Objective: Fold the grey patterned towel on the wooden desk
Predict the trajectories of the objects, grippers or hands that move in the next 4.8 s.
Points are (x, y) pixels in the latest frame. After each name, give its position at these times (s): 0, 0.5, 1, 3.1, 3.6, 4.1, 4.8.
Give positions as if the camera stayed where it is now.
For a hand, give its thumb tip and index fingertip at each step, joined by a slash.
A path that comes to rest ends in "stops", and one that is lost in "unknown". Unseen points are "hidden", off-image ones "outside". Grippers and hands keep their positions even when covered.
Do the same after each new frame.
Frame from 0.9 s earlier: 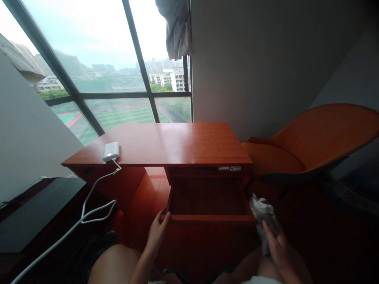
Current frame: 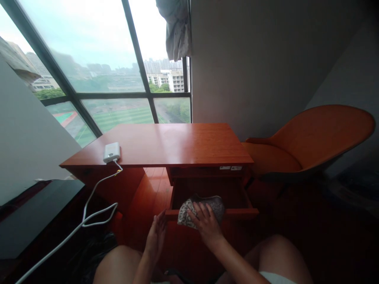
grey patterned towel: (201, 211) (251, 208) (213, 219) (184, 213) hidden hidden hidden
left hand: (156, 217)/(165, 212) (166, 218)/(166, 210) (167, 216)/(167, 210) (165, 215)/(171, 207) (165, 212)/(170, 211) (167, 208)/(170, 210) (170, 211)/(171, 210)
right hand: (196, 222)/(188, 210) (248, 219)/(263, 211) (212, 211)/(212, 212) (190, 202)/(187, 207) unknown

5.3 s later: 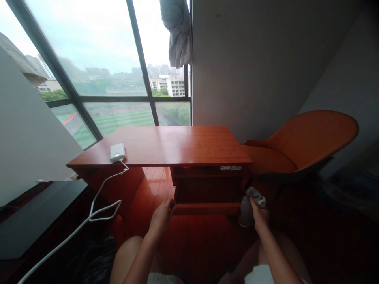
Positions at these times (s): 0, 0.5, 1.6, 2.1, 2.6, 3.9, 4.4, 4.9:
grey patterned towel: hidden (215, 209) (217, 209) (253, 208) (182, 217) (239, 219) hidden hidden
left hand: (174, 208)/(174, 207) (171, 209)/(170, 206) (168, 214)/(167, 208) (175, 211)/(175, 206) (173, 206)/(175, 206) (172, 212)/(173, 204) (173, 211)/(175, 204) (174, 203)/(173, 198)

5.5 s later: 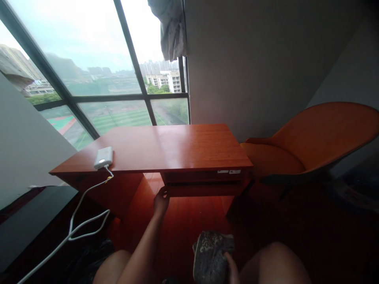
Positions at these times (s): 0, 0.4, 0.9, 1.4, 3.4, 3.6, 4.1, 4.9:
grey patterned towel: (213, 256) (214, 249) (215, 233) (207, 238) (215, 257) (217, 260) (215, 258) (228, 241)
left hand: (169, 191)/(169, 187) (174, 203)/(176, 199) (218, 247)/(212, 229) (206, 243)/(208, 236) unknown
right hand: (228, 256)/(225, 249) (225, 249)/(218, 248) (213, 251)/(209, 243) (213, 247)/(213, 238) (229, 239)/(234, 240) (226, 244)/(226, 240) (224, 240)/(228, 237) (226, 227)/(227, 222)

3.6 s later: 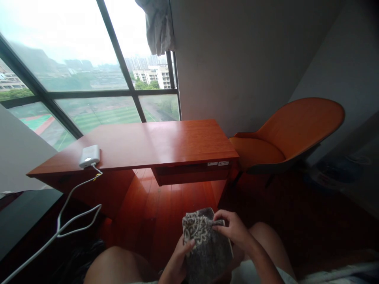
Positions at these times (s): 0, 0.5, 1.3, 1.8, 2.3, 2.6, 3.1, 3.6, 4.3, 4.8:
grey patterned towel: (206, 242) (205, 241) (214, 222) (210, 215) (215, 217) (205, 207) (190, 89) (195, 152) stops
left hand: (193, 239)/(197, 229) (192, 239)/(194, 224) (201, 209)/(200, 190) (205, 213)/(209, 194) (196, 201)/(189, 201) (187, 180)/(186, 168) (154, 32)/(155, 47) (178, 149)/(179, 146) (184, 145)/(185, 142) (185, 145)/(181, 140)
right hand: (214, 227)/(214, 224) (213, 224)/(216, 221) (213, 210)/(214, 206) (222, 219)/(221, 214) (227, 202)/(233, 200) (229, 183)/(228, 177) (213, 40)/(216, 37) (214, 144)/(212, 140) (204, 142)/(203, 141) (204, 138)/(202, 136)

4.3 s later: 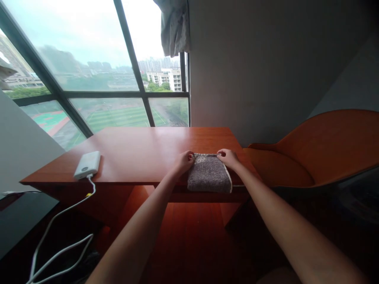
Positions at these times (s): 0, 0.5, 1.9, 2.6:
grey patterned towel: (208, 172) (208, 172) (209, 178) (206, 161)
left hand: (194, 158)/(195, 154) (196, 159)/(192, 152) (192, 202)/(196, 197) (191, 150)/(188, 146)
right hand: (218, 156)/(217, 154) (218, 151)/(217, 149) (236, 191)/(233, 185) (216, 148)/(216, 146)

